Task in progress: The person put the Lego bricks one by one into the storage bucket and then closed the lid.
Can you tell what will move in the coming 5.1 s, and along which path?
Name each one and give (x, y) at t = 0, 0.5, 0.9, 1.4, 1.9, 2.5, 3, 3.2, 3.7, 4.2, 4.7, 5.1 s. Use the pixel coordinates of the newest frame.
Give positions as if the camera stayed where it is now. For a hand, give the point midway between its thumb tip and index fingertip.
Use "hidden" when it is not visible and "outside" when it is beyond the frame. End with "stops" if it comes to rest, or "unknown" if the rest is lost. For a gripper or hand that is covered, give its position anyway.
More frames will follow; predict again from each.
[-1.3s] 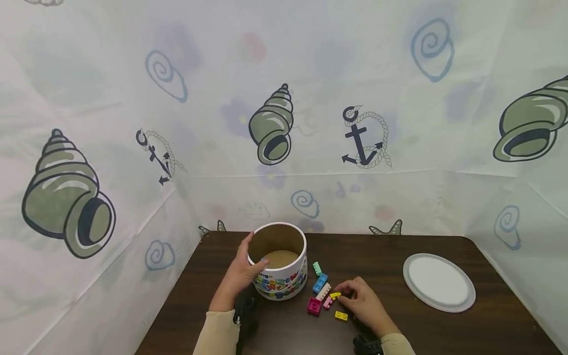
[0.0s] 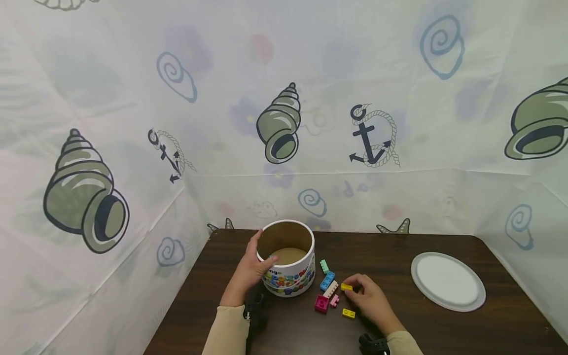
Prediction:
small yellow Lego brick: (346, 287) (352, 281) (352, 276) (332, 243) (295, 199) (281, 210) hidden hidden hidden hidden hidden hidden
right hand: (337, 287) (340, 279) (344, 276) (326, 241) (290, 200) (275, 210) (277, 209) (283, 206) (291, 211) (287, 231) (320, 254) (344, 281)

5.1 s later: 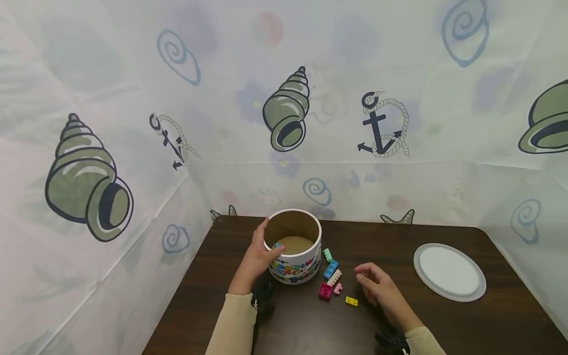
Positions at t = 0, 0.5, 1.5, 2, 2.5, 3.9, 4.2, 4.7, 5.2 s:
small yellow Lego brick: (351, 301) (351, 301) (351, 300) (352, 295) (356, 287) (310, 197) (300, 202) (297, 206) (297, 211)
right hand: (348, 273) (351, 281) (338, 300) (340, 293) (348, 283) (306, 192) (296, 198) (293, 201) (289, 203)

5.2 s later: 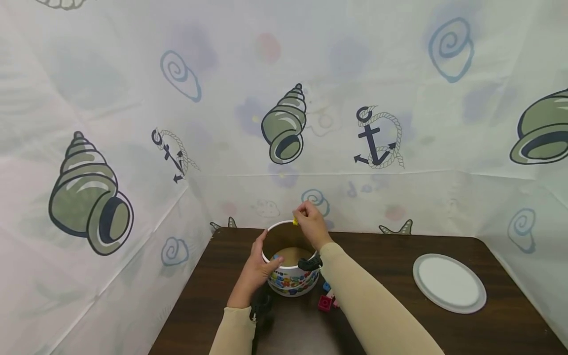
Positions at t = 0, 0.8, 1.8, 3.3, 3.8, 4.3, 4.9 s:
small yellow Lego brick: (296, 221) (286, 256) stops
right hand: (288, 213) (287, 218) (329, 258) (320, 303) (318, 307) (318, 308) (320, 313)

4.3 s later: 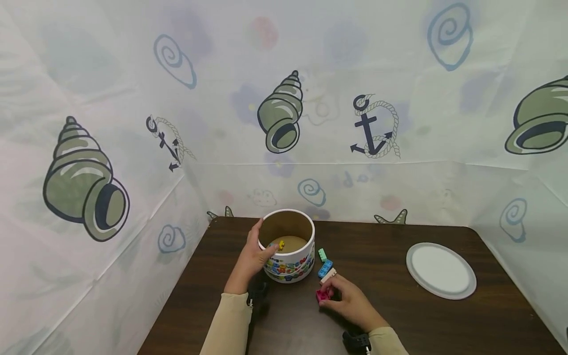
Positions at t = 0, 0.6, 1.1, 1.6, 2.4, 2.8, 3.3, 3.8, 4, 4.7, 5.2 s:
magenta square Lego brick: (323, 296) (324, 300) (332, 282) (347, 268) (312, 205) (295, 201) (294, 202) (282, 251) hidden hidden hidden
right hand: (313, 296) (315, 301) (324, 279) (339, 263) (309, 199) (290, 193) (287, 195) (286, 196) (287, 199) (290, 212) (289, 234)

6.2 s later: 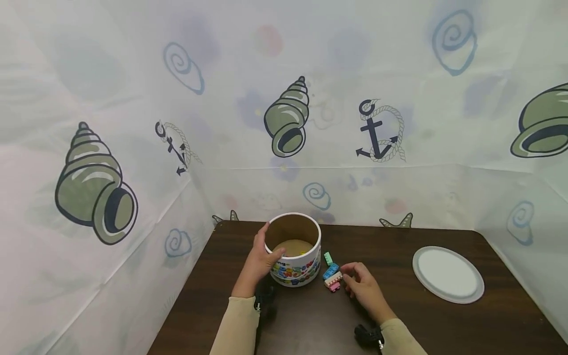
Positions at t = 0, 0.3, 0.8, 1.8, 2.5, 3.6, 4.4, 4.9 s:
long white Lego brick: (334, 279) (333, 280) (333, 282) (341, 280) (346, 277) (318, 203) (304, 206) (291, 248)
right hand: (334, 271) (330, 277) (329, 283) (336, 270) (341, 265) (315, 200) (296, 196) (297, 196)

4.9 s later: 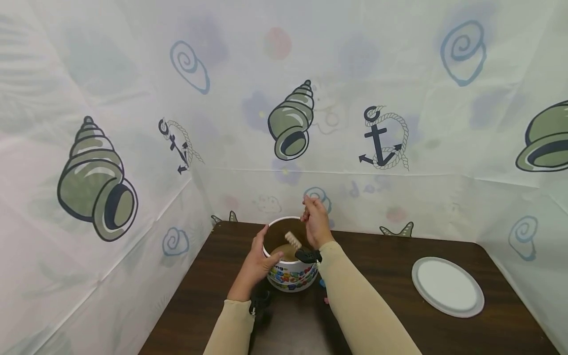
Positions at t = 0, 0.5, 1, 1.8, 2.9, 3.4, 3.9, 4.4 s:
small pink Lego brick: (327, 300) (327, 300) (327, 300) (327, 300) (327, 301) (329, 298) (334, 290) (338, 284)
right hand: (297, 200) (298, 200) (312, 204) (333, 249) (319, 290) (316, 296) (321, 287) (332, 280)

